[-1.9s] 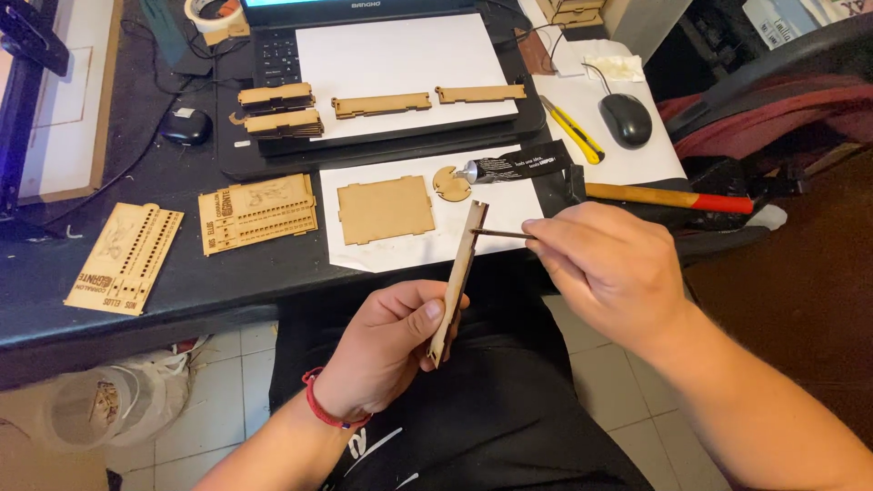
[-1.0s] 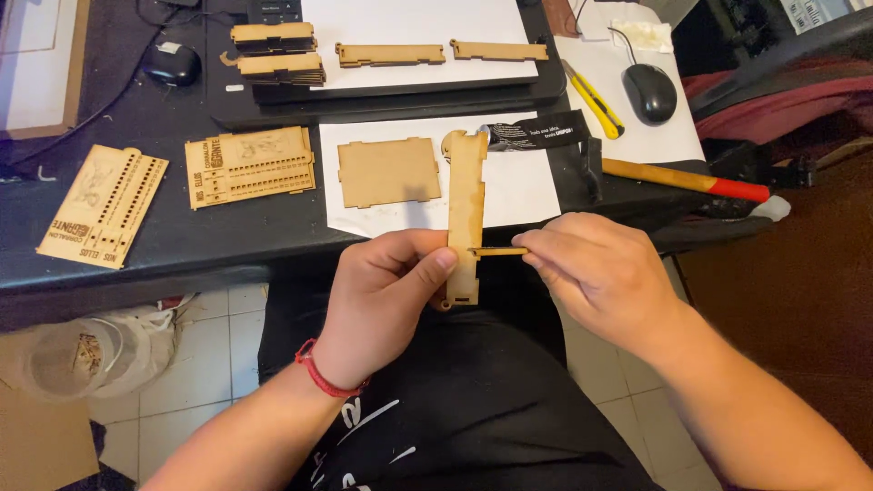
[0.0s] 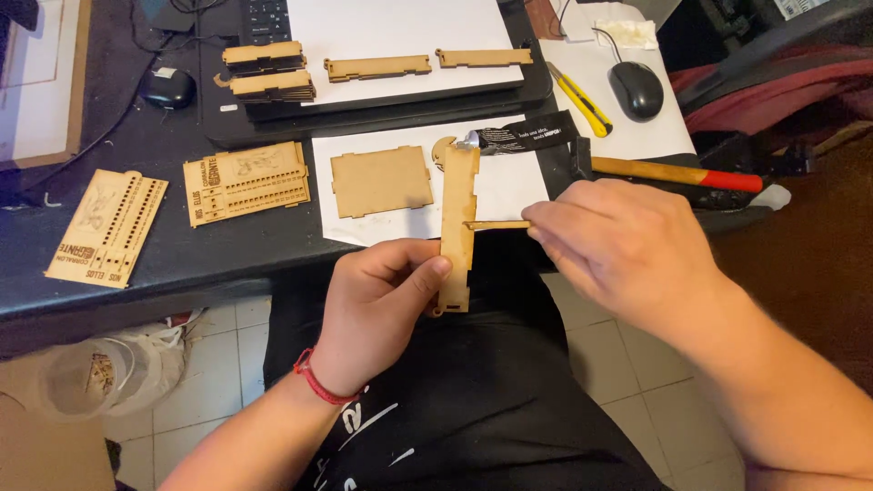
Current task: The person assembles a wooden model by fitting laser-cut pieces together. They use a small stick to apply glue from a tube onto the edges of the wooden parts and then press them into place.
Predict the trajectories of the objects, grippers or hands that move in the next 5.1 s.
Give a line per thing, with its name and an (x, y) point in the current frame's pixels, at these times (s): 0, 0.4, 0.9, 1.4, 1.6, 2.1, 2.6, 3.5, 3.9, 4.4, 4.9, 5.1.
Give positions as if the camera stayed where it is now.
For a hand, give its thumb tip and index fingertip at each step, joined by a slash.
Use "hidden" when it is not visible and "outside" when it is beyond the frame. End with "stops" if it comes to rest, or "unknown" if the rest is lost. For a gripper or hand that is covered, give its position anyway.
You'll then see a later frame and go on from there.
long notched wooden side piece: (457, 229) (454, 226) (397, 157) (421, 134) (409, 147) (388, 166) (392, 162) (397, 169) (400, 169) (408, 172) stops
thin wooden glue stick: (516, 224) (507, 261) (542, 172) (488, 176) (484, 173) (487, 166) (490, 194) (470, 235) (473, 238) (477, 238) (481, 238) (485, 241)
left hand: (445, 264)/(455, 266) (441, 257)/(452, 262) (387, 185)/(396, 180) (410, 159)/(417, 154) (398, 172)/(408, 165) (378, 194)/(386, 187) (385, 193)/(388, 192) (391, 208)/(399, 205) (394, 208)/(403, 206) (402, 211)/(406, 210) stops
right hand: (538, 223)/(537, 212) (522, 261)/(522, 250) (549, 179)/(541, 181) (492, 179)/(492, 186) (487, 178)/(487, 182) (486, 172)/(484, 166) (501, 209)/(491, 200) (484, 233)/(474, 226) (488, 235)/(480, 232) (495, 237)/(485, 227) (497, 230)/(491, 223) (505, 233)/(498, 227)

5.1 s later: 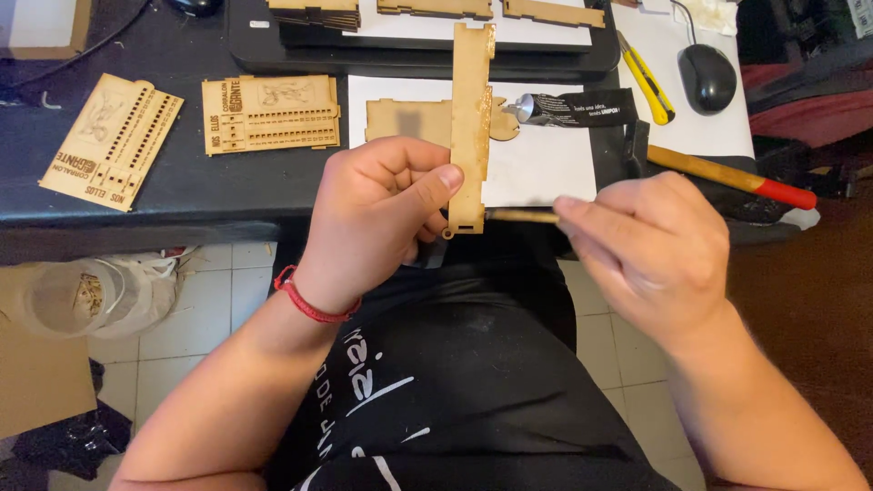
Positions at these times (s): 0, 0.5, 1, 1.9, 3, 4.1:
long notched wooden side piece: (469, 128) (490, 146) (508, 163) (528, 185) (504, 149) (517, 173)
thin wooden glue stick: (540, 217) (540, 220) (547, 225) (546, 269) (567, 252) (578, 243)
left hand: (457, 173)/(458, 173) (467, 189)/(476, 190) (482, 199)/(499, 203) (499, 216)/(518, 217) (489, 195)/(486, 201) (497, 215)/(495, 223)
right hand: (564, 211)/(560, 204) (550, 224)/(543, 209) (553, 231)/(545, 217) (564, 254)/(535, 271) (598, 246)/(581, 239) (596, 238)/(588, 227)

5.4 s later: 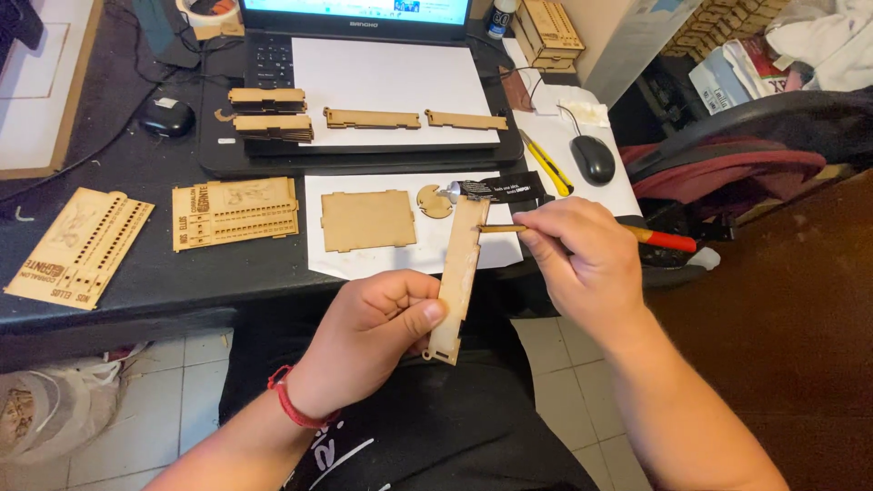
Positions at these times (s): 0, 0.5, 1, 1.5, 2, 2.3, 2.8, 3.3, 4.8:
long notched wooden side piece: (458, 280) (461, 283) (283, 188) (336, 167) (370, 171) (369, 175) (369, 178) stops
thin wooden glue stick: (518, 228) (526, 237) (479, 226) (463, 209) (472, 215) stops
left hand: (442, 306)/(446, 316) (441, 312)/(444, 324) (288, 234)/(286, 232) (303, 196)/(315, 186) (337, 170)/(350, 174) (330, 178)/(346, 178) (329, 182)/(339, 183) (333, 181)/(342, 183) (381, 191)/(383, 194)
right hand: (523, 229)/(519, 220) (542, 235)/(537, 224) (482, 232)/(478, 225) (478, 218)/(469, 217) (445, 249)/(434, 245) (384, 272)/(384, 247) (381, 274)/(379, 244) stops

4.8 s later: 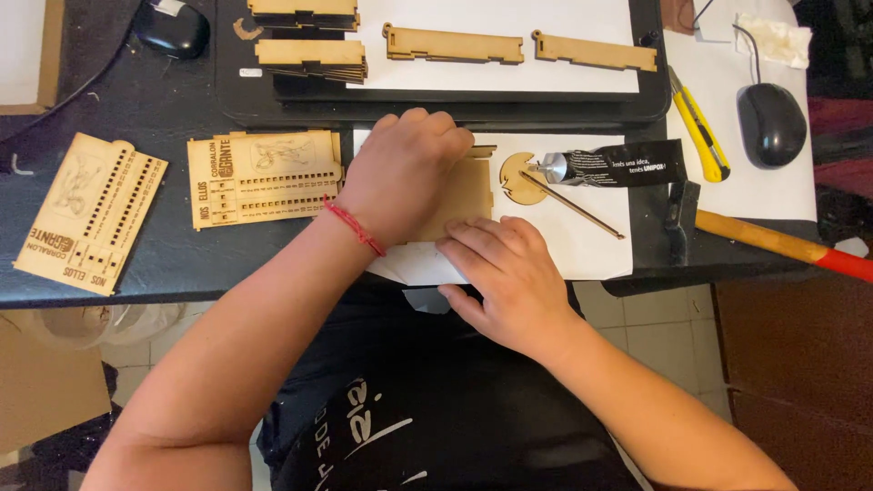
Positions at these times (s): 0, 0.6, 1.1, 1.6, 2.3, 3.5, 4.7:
left hand: (451, 159)/(452, 162) (451, 161)/(456, 163) (452, 184)/(451, 168) (424, 147)/(411, 160) (383, 154)/(402, 138) (241, 121)/(255, 106) (296, 75)/(289, 22)
right hand: (439, 283)/(438, 241) (444, 285)/(440, 241) (443, 289)/(440, 245) (443, 288)/(439, 242) (440, 290)/(439, 243) (442, 289)/(440, 243) (449, 297)/(444, 260)

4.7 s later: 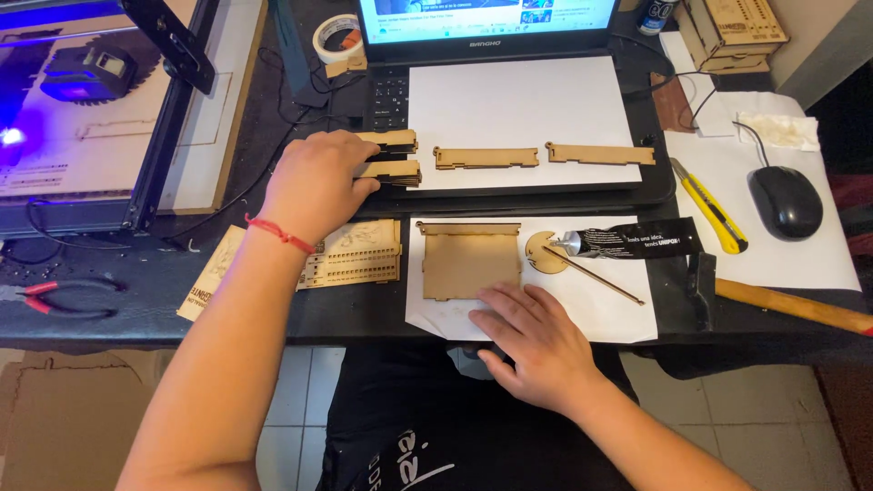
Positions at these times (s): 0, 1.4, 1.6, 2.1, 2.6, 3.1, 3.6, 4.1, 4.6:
short notched wooden side piece: (386, 168) (398, 179) (398, 191) (375, 274) (449, 306) (511, 273) hidden hidden hidden
left hand: (373, 183)/(372, 152) (378, 198)/(383, 139) (376, 208)/(381, 158) (365, 259)/(383, 258) (462, 323)/(475, 285) (511, 298)/(520, 278) (512, 282)/(511, 269) (535, 278)/(519, 252) (538, 273)/(521, 247)
right hand: (482, 349)/(477, 317) (478, 349)/(475, 319) (478, 351)/(475, 317) (478, 353)/(472, 319) (517, 343)/(508, 326) (601, 271)/(605, 230) (599, 272)/(599, 230) (587, 275)/(595, 227) (584, 286)/(594, 226)

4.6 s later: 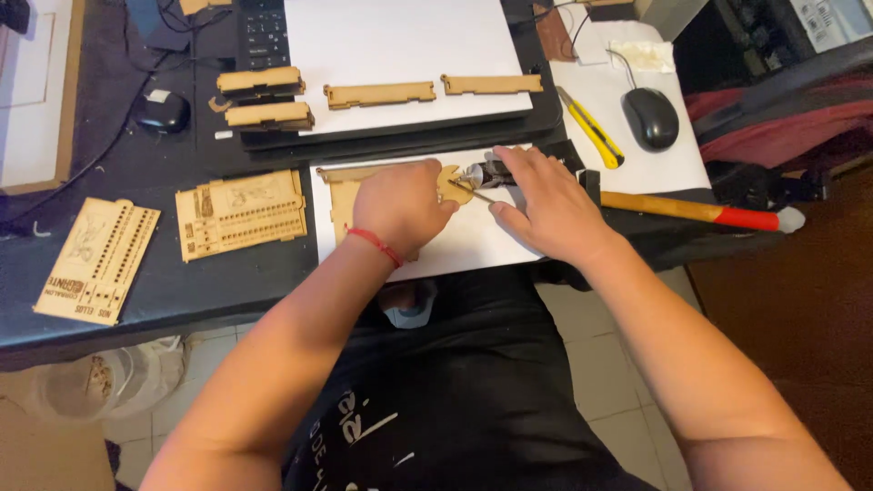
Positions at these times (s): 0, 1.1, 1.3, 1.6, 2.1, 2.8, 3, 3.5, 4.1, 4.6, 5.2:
thin wooden glue stick: (492, 202) (497, 209) (494, 208) (492, 211) (493, 195) (497, 169) (499, 192) (490, 207) (499, 174) (501, 179) (515, 191)
short notched wooden side piece: hidden hidden hidden hidden hidden (415, 223) (417, 222) (389, 225) (331, 334) (333, 340) (365, 314)
left hand: (450, 200)/(432, 179) (452, 200)/(433, 181) (452, 200)/(433, 180) (454, 200)/(434, 178) (451, 201)/(431, 183) (407, 236)/(384, 226) (420, 239)/(391, 234) (390, 244)/(371, 234) (319, 334)/(327, 321) (340, 353)/(331, 307) (371, 322)/(371, 303)
right hand: (495, 207)/(497, 148) (501, 213)/(508, 222) (496, 212)/(501, 222) (497, 214)/(499, 222) (500, 206)/(505, 204) (508, 183)/(508, 176) (509, 206)/(510, 197) (501, 218)/(495, 217) (523, 189)/(506, 199) (522, 190)/(508, 195) (524, 211)/(507, 205)

